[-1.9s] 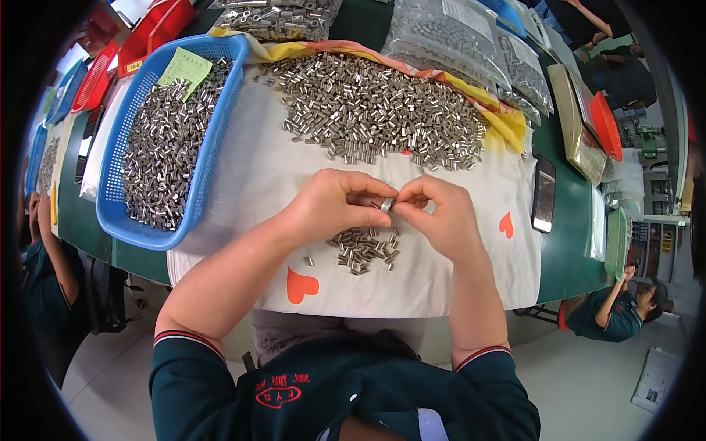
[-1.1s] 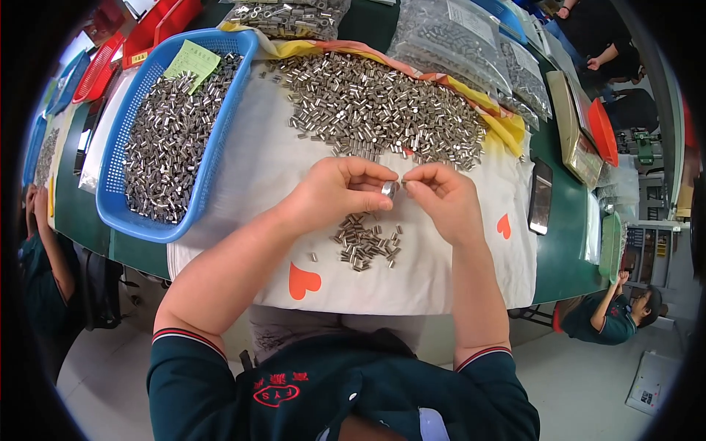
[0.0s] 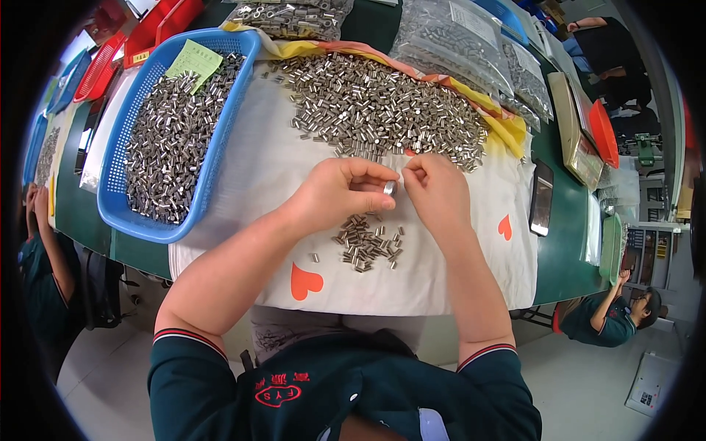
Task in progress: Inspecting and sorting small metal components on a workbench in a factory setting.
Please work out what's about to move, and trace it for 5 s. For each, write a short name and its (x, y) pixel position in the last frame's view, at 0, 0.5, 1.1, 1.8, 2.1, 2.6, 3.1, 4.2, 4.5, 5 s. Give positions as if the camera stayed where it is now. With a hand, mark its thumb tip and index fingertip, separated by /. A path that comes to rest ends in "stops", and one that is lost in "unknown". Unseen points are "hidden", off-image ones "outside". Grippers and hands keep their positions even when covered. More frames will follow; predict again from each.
silver ring gauge: (389, 189) (390, 191) (391, 211) (392, 191) (391, 195) (389, 195) (386, 218) (387, 198) (389, 225) (387, 191)
small metal cylinder: hidden hidden hidden hidden hidden hidden (436, 170) (395, 203) hidden hidden
left hand: (388, 206)/(396, 183) (390, 204)/(394, 181) (390, 224)/(397, 200) (390, 205)/(396, 183) (391, 207)/(396, 185) (387, 210)/(392, 187) (382, 235)/(392, 212) (387, 211)/(392, 187) (379, 237)/(392, 215) (385, 200)/(392, 178)
right hand: (408, 172)/(414, 172) (406, 201)/(407, 195) (422, 196)/(423, 188) (411, 198)/(408, 190) (404, 205)/(407, 196) (403, 206)/(409, 199) (446, 176)/(446, 170) (401, 208)/(406, 199) (438, 180)/(437, 174) (423, 184)/(425, 179)

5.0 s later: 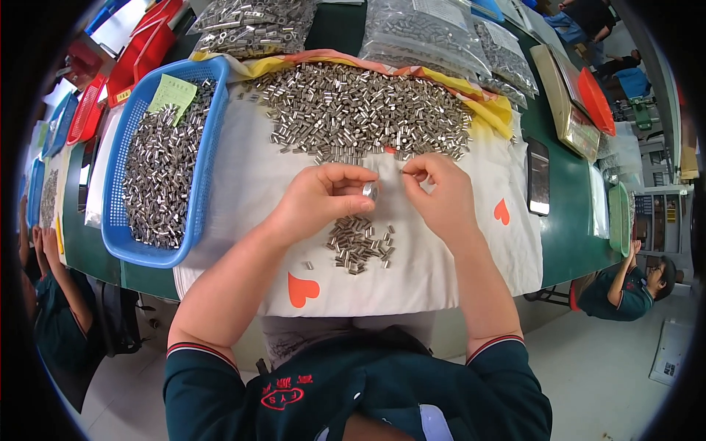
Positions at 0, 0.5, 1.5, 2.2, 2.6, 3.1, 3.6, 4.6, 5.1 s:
silver ring gauge: (370, 192) (371, 194) (371, 185) (371, 188) (380, 214) (376, 208) (369, 186) (380, 205) hidden
small metal cylinder: hidden hidden (393, 182) (375, 194) hidden hidden hidden hidden hidden
small metal cylinder: hidden hidden hidden hidden hidden (403, 163) (376, 188) hidden hidden
left hand: (368, 202)/(374, 179) (369, 206)/(372, 183) (368, 196)/(373, 173) (369, 202)/(374, 179) (376, 227)/(381, 202) (374, 222)/(381, 199) (366, 197)/(372, 172) (379, 224)/(384, 198) (399, 219)/(403, 193)
right hand: (407, 180)/(408, 174) (383, 203)/(385, 196) (395, 186)/(395, 179) (384, 200)/(384, 193) (415, 179)/(418, 171) (413, 167)/(412, 162) (386, 194)/(384, 185) (393, 206)/(396, 193) (427, 155)/(424, 159)

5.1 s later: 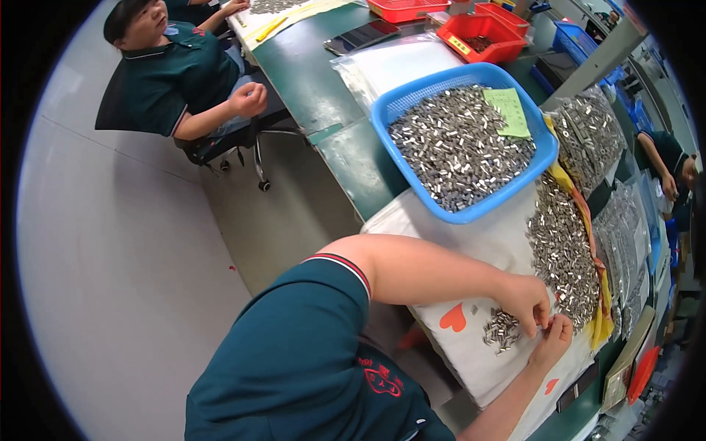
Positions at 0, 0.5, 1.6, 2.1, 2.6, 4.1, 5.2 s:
silver ring gauge: hidden hidden (526, 321) (517, 328) (524, 326) (533, 308) (536, 305)
small metal cylinder: hidden hidden hidden hidden (551, 296) (536, 315) hidden
left hand: (529, 337)/(540, 326) (532, 336)/(543, 325) (519, 327)/(529, 319) (512, 334)/(522, 327) (520, 333)/(529, 325) (525, 316)/(536, 304) (531, 311)/(541, 301)
right hand: (559, 318)/(556, 318) (561, 316)/(555, 317) (541, 310)/(539, 311) (540, 311)/(539, 310) (549, 306)/(551, 309) (536, 322)/(541, 318) (537, 316)/(541, 313)

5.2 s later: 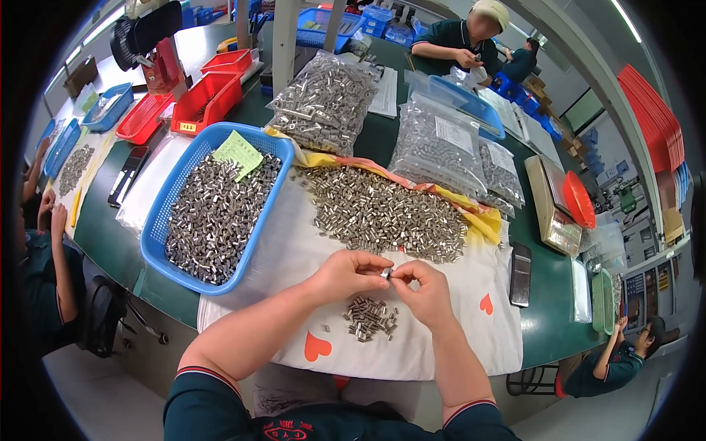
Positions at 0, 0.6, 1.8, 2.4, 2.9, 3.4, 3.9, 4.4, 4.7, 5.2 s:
silver ring gauge: (386, 273) (387, 295) (386, 278) (387, 294) (386, 278) (387, 284) (386, 280) (385, 277) (386, 290) (388, 293)
small metal cylinder: hidden hidden hidden (405, 251) (393, 280) (392, 288) hidden hidden hidden hidden
left hand: (384, 283)/(390, 265) (387, 304)/(393, 285) (384, 289)/(388, 271) (384, 309)/(392, 289) (384, 289)/(390, 270) (384, 292)/(389, 274) (385, 293)/(391, 275) (383, 287)/(387, 271) (386, 302)/(390, 283) (385, 305)/(393, 287)
right hand: (395, 282)/(395, 276) (408, 281)/(408, 277) (395, 285)/(395, 279) (411, 256)/(414, 254) (400, 285)/(401, 280) (394, 293)/(397, 285) (407, 266)/(407, 264) (394, 284)/(396, 279) (402, 291)/(404, 282) (413, 270)/(414, 269)

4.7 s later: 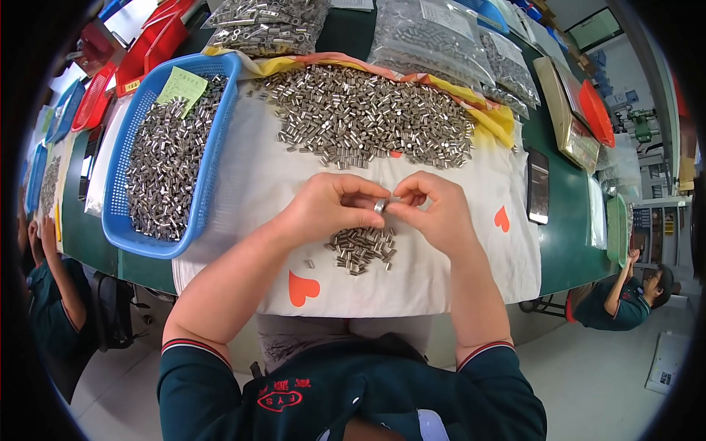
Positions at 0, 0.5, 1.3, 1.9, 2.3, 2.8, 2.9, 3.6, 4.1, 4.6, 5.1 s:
silver ring gauge: (381, 206) (384, 209) (382, 203) (384, 207) (379, 191) (375, 187) (375, 190) (381, 205) (388, 226) (379, 190) (379, 192)
left hand: (382, 221)/(386, 197) (382, 225)/(389, 201) (383, 220)/(387, 196) (380, 225)/(389, 202) (375, 204)/(381, 181) (372, 199)/(380, 177) (371, 203)/(380, 180) (379, 220)/(385, 197) (382, 244)/(390, 219) (378, 204)/(384, 181) (377, 207)/(381, 183)
right hand: (401, 206)/(403, 195) (413, 179)/(414, 177) (398, 208)/(398, 197) (390, 172)/(389, 168) (393, 198)/(392, 191) (392, 195)/(390, 190) (391, 199)/(390, 193) (394, 204)/(395, 196) (379, 166)/(376, 162) (399, 194)/(397, 186) (393, 202)/(393, 197)

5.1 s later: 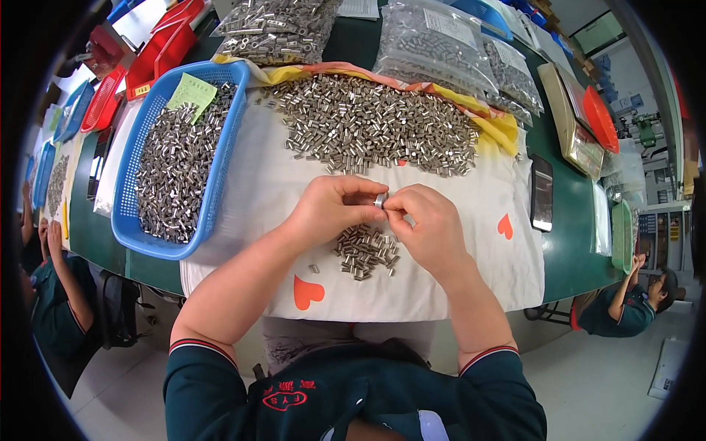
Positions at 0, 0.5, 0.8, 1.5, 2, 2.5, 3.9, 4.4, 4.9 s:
silver ring gauge: (381, 201) (389, 228) (389, 224) (380, 198) (382, 212) (391, 237) (387, 214) (388, 230) (384, 201)
left hand: (379, 215)/(382, 191) (385, 242)/(390, 216) (385, 241)/(391, 215) (378, 210)/(384, 187) (383, 220)/(388, 199) (385, 255)/(393, 231) (385, 229)/(391, 207) (383, 245)/(392, 222) (381, 212)/(386, 191)
right hand: (393, 210)/(394, 206) (388, 181)/(386, 174) (372, 165)/(369, 161) (395, 206)/(393, 199) (402, 208)/(402, 199) (381, 181)/(376, 177) (407, 211)/(407, 199) (381, 180)/(380, 176) (395, 211)/(396, 204)

